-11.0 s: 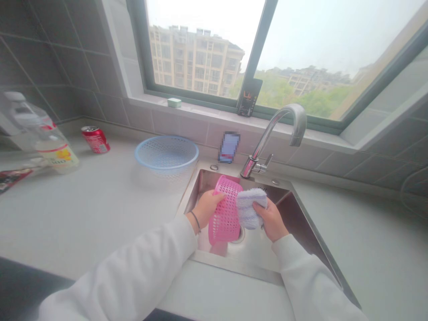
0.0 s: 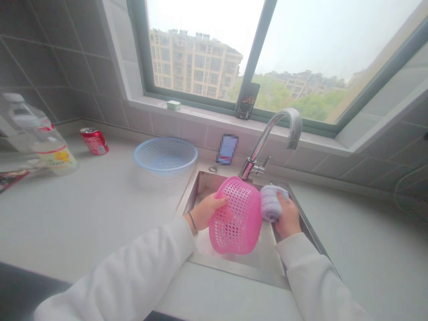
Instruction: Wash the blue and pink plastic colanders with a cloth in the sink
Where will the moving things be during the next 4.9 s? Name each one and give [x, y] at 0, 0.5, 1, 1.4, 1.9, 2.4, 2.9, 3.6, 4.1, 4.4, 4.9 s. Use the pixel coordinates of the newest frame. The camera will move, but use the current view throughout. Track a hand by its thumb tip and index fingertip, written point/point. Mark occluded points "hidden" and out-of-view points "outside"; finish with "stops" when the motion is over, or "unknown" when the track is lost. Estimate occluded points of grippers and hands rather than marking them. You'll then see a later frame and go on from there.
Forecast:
pink plastic colander: [236, 216] [234, 218] [247, 202] [240, 233] [234, 240] [233, 234] [234, 226] [231, 226] [230, 227] [240, 216] [233, 218]
pale lavender striped cloth: [272, 202] [269, 203] [283, 200] [290, 204] [250, 217] [257, 211] [263, 203] [257, 208] [253, 210] [276, 201] [272, 206]
left hand: [230, 198]/[232, 201] [234, 203]/[234, 204] [238, 211]/[225, 219] [244, 222]/[223, 222] [241, 228]/[223, 226] [236, 215]/[219, 217] [233, 205]/[219, 211] [235, 207]/[219, 212] [232, 204]/[220, 212] [231, 196]/[217, 206] [232, 201]/[218, 208]
right hand: [276, 191]/[274, 192] [274, 192]/[271, 191] [299, 192]/[289, 189] [292, 205]/[295, 197] [247, 220]/[248, 213] [251, 214]/[257, 214] [255, 207]/[261, 208] [255, 204]/[260, 206] [253, 208]/[258, 210] [274, 194]/[279, 201] [271, 195]/[275, 202]

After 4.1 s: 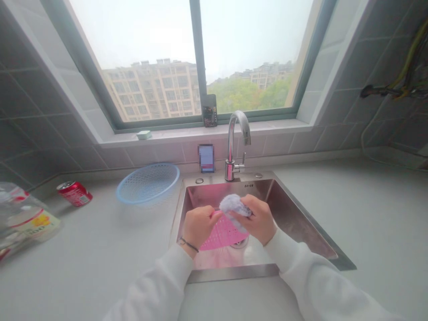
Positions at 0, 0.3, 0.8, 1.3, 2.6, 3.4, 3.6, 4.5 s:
pink plastic colander: [223, 233] [227, 219] [223, 223] [223, 227] [223, 227] [228, 236] [233, 241] [225, 249]
pale lavender striped cloth: [234, 210] [256, 193] [253, 199] [249, 201] [249, 200] [261, 195] [255, 194] [217, 199]
left hand: [218, 210]/[210, 222] [213, 203]/[205, 217] [216, 208]/[207, 218] [221, 212]/[209, 221] [220, 211]/[209, 221] [227, 219]/[214, 226] [230, 222]/[221, 224] [225, 214]/[222, 202]
right hand: [232, 209]/[239, 208] [251, 187]/[259, 192] [248, 190]/[256, 194] [246, 193]/[251, 197] [246, 189]/[254, 196] [270, 180]/[260, 182] [264, 183]/[259, 183] [220, 214]/[217, 208]

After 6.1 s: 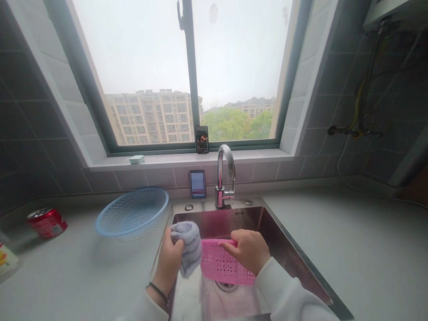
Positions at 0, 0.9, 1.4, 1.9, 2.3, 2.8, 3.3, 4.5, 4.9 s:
pink plastic colander: [227, 262] [228, 255] [226, 261] [224, 257] [225, 258] [227, 249] [236, 249] [228, 250] [228, 243]
pale lavender striped cloth: [188, 246] [199, 242] [197, 244] [193, 240] [196, 243] [184, 236] [184, 235] [197, 241] [188, 236]
left hand: [183, 238]/[184, 227] [193, 231]/[191, 225] [194, 232]/[192, 226] [190, 230]/[187, 227] [191, 230]/[188, 227] [180, 225]/[177, 224] [181, 225]/[177, 226] [192, 228]/[188, 227] [187, 226]/[182, 226]
right hand: [221, 239]/[236, 248] [222, 236]/[238, 245] [223, 241]/[241, 248] [226, 241]/[246, 245] [226, 238]/[245, 243] [235, 227]/[232, 227] [244, 222]/[250, 234] [238, 223]/[251, 235] [246, 218]/[256, 231]

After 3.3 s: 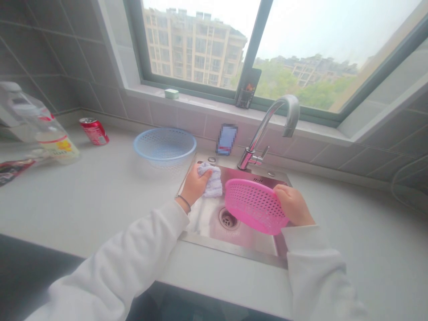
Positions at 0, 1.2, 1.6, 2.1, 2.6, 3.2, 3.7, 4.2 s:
pink plastic colander: [255, 206] [248, 204] [249, 199] [254, 198] [254, 200] [270, 182] [252, 200] [248, 208]
pale lavender striped cloth: [211, 179] [222, 188] [215, 181] [213, 180] [213, 180] [205, 174] [203, 175] [207, 178]
left hand: [210, 170]/[206, 170] [221, 176]/[216, 174] [216, 173]/[211, 172] [213, 170]/[208, 170] [213, 170]/[208, 171] [201, 162]/[203, 164] [199, 162]/[201, 163] [204, 165]/[209, 167]
right hand: [273, 188]/[275, 200] [267, 187]/[277, 201] [276, 186]/[283, 199] [287, 187]/[295, 200] [288, 188]/[294, 202] [305, 184]/[293, 191] [289, 182]/[279, 190] [277, 180]/[278, 196]

